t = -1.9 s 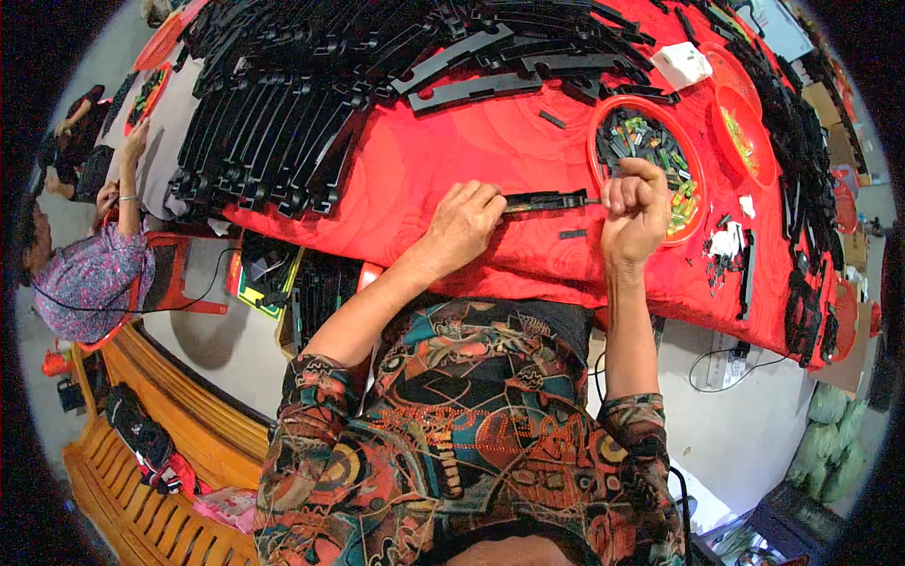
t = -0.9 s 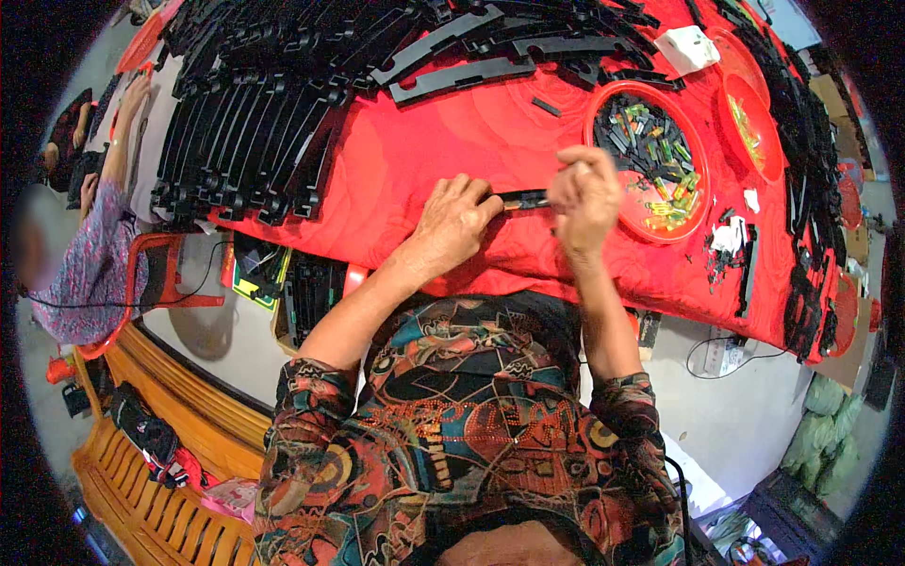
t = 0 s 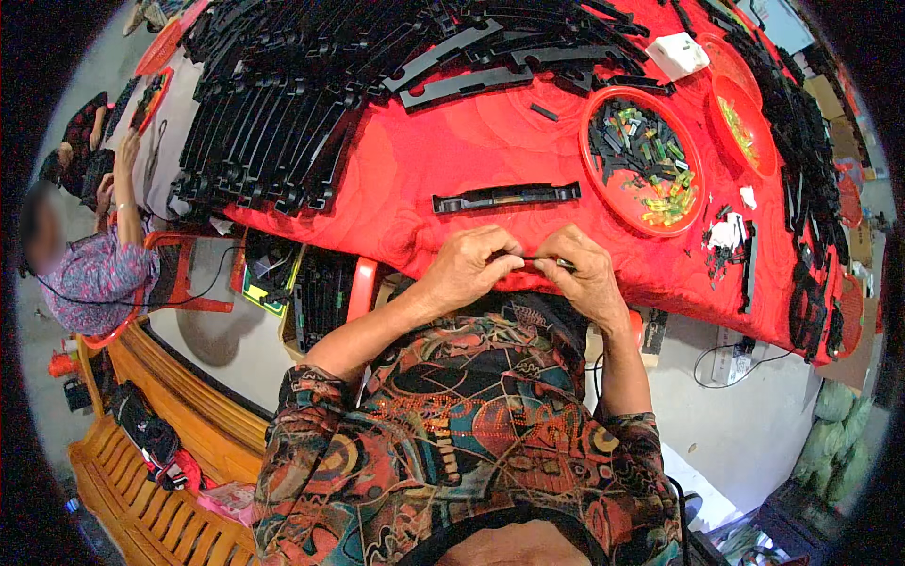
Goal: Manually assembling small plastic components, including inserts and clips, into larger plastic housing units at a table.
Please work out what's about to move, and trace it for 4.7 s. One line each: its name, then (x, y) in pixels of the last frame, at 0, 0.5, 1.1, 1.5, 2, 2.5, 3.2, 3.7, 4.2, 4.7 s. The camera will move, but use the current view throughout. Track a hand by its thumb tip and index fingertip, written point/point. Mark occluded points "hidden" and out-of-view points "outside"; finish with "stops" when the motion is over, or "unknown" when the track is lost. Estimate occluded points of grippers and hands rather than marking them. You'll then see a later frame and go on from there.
small black insert strip: (534, 259) (528, 248) (518, 199) (509, 210) (506, 213) hidden hidden hidden hidden hidden
thin metal hand tool: (564, 263) (571, 250) (571, 202) (559, 203) hidden hidden hidden hidden (588, 234) (562, 192)
left hand: (520, 265)/(513, 251) (509, 253)/(505, 251) (466, 222)/(461, 198) (471, 226)/(473, 195) (483, 221)/(473, 200) (491, 219)/(482, 198) (495, 221)/(482, 202) (489, 219)/(481, 203) (497, 210)/(480, 194) (497, 207)/(493, 190)
right hand: (544, 262)/(547, 255) (542, 247)/(545, 246) (542, 200)/(546, 208) (530, 205)/(539, 212) (524, 208)/(539, 215) (521, 218)/(534, 219) (522, 215)/(534, 218) (523, 216)/(534, 218) (584, 199)/(576, 195) (601, 166)/(581, 159)

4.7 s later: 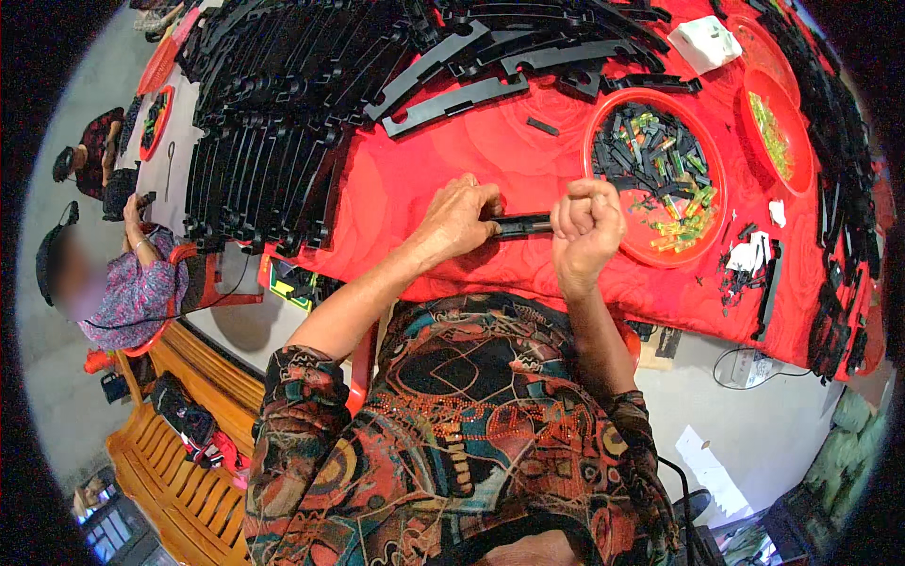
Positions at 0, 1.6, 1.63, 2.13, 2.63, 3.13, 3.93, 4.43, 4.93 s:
thin metal hand tool: (554, 226) (529, 219) (528, 218) hidden hidden hidden hidden hidden hidden
left hand: (494, 229)/(490, 211) (510, 229)/(498, 213) (509, 229)/(498, 213) (510, 228)/(496, 213) (512, 230)/(496, 216) (511, 230)/(499, 213) (516, 226)/(499, 213) (511, 226)/(499, 212) (506, 228)/(495, 214)
right hand: (599, 195)/(577, 188) (562, 186)/(544, 187) (560, 186)/(542, 187) (571, 188)/(552, 191) (564, 196)/(542, 199) (551, 193)/(531, 200) (558, 177)/(539, 183) (565, 179)/(546, 184) (561, 195)/(540, 199)

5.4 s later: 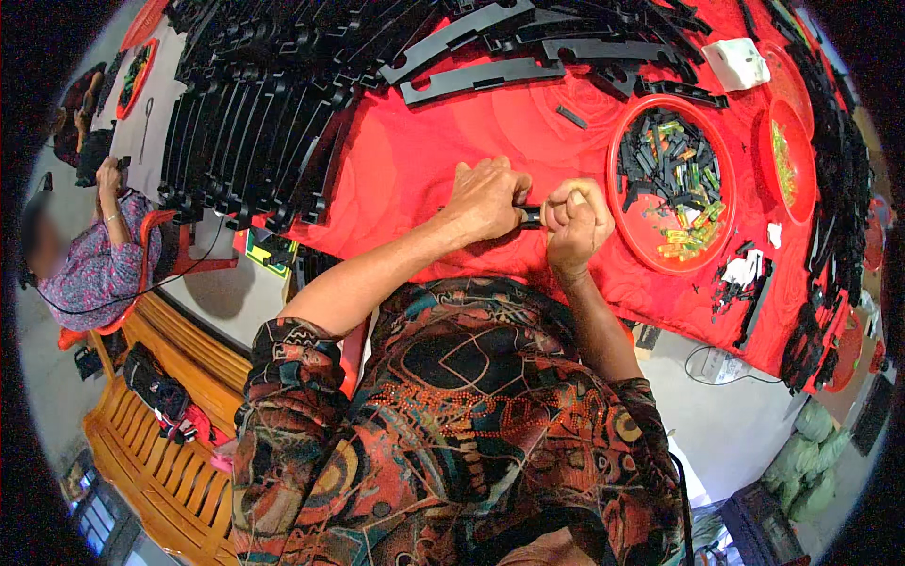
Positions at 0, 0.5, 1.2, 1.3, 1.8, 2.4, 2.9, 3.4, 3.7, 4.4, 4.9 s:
left hand: (518, 216)/(512, 204) (517, 207)/(512, 197) (514, 209)/(511, 200) (516, 209)/(510, 199) (527, 213)/(512, 198) (532, 214)/(515, 193) (539, 210)/(517, 193) (522, 210)/(509, 192) stops
right hand: (574, 194)/(556, 195) (603, 174)/(589, 177) (597, 174)/(582, 177) (595, 174)/(579, 178) (576, 179)/(557, 184) (603, 176)/(586, 180) (600, 177)/(582, 180) (602, 177)/(585, 180) (597, 177)/(580, 178) (593, 173)/(574, 176) (586, 176)/(567, 178)

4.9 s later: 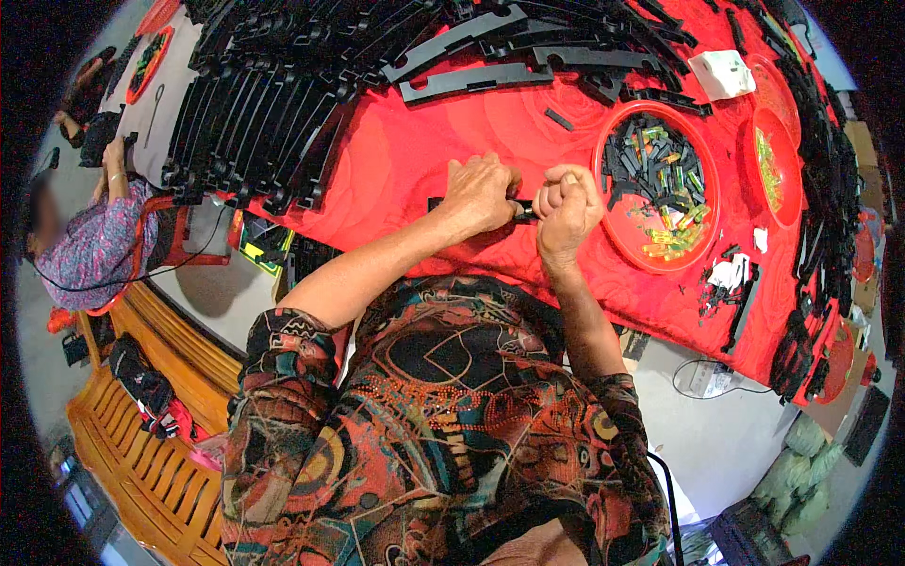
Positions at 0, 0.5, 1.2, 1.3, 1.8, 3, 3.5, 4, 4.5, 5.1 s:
long black plastic housing: (512, 211) (509, 207) (245, 125) (227, 126) hidden hidden hidden hidden hidden hidden
long black plastic housing: (477, 78) (477, 78) (477, 78) (477, 78) (477, 78) (494, 130) (527, 183) (515, 183) (530, 198) (529, 205)
thin metal hand tool: (533, 209) (545, 216) (561, 226) (555, 229) (538, 243) (646, 166) (737, 197) hidden hidden hidden
left hand: (515, 209)/(505, 192) (523, 209)/(505, 186) (251, 159)/(227, 136) (229, 157)/(206, 135) (275, 122)/(258, 106) (436, 157)/(441, 122) (484, 203)/(486, 162) (467, 196)/(465, 163) (486, 204)/(491, 171) (480, 212)/(483, 183)
right hand: (571, 175)/(552, 176) (564, 176)/(547, 176) (606, 195)/(585, 194) (597, 193)/(577, 194) (578, 204)/(560, 207) (687, 167)/(666, 152) (749, 201)/(751, 189) (642, 174)/(649, 161) (633, 184)/(641, 176) (675, 192)/(673, 195)

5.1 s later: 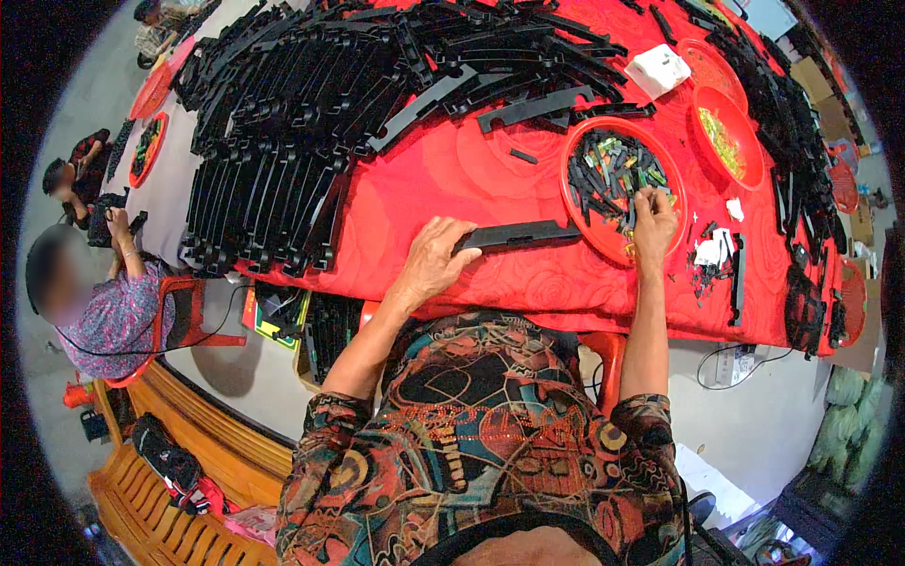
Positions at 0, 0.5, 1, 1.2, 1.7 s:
long black plastic housing: (512, 235) (496, 217) (494, 208) stops
left hand: (473, 253)/(471, 226) (455, 237)/(450, 219) (450, 214)/(443, 195) (455, 213)/(447, 188) (457, 218)/(452, 197)
right hand: (639, 193)/(640, 196) (643, 196)/(649, 197) (614, 175)/(620, 169) (687, 181)/(698, 179) (595, 196)/(602, 189)

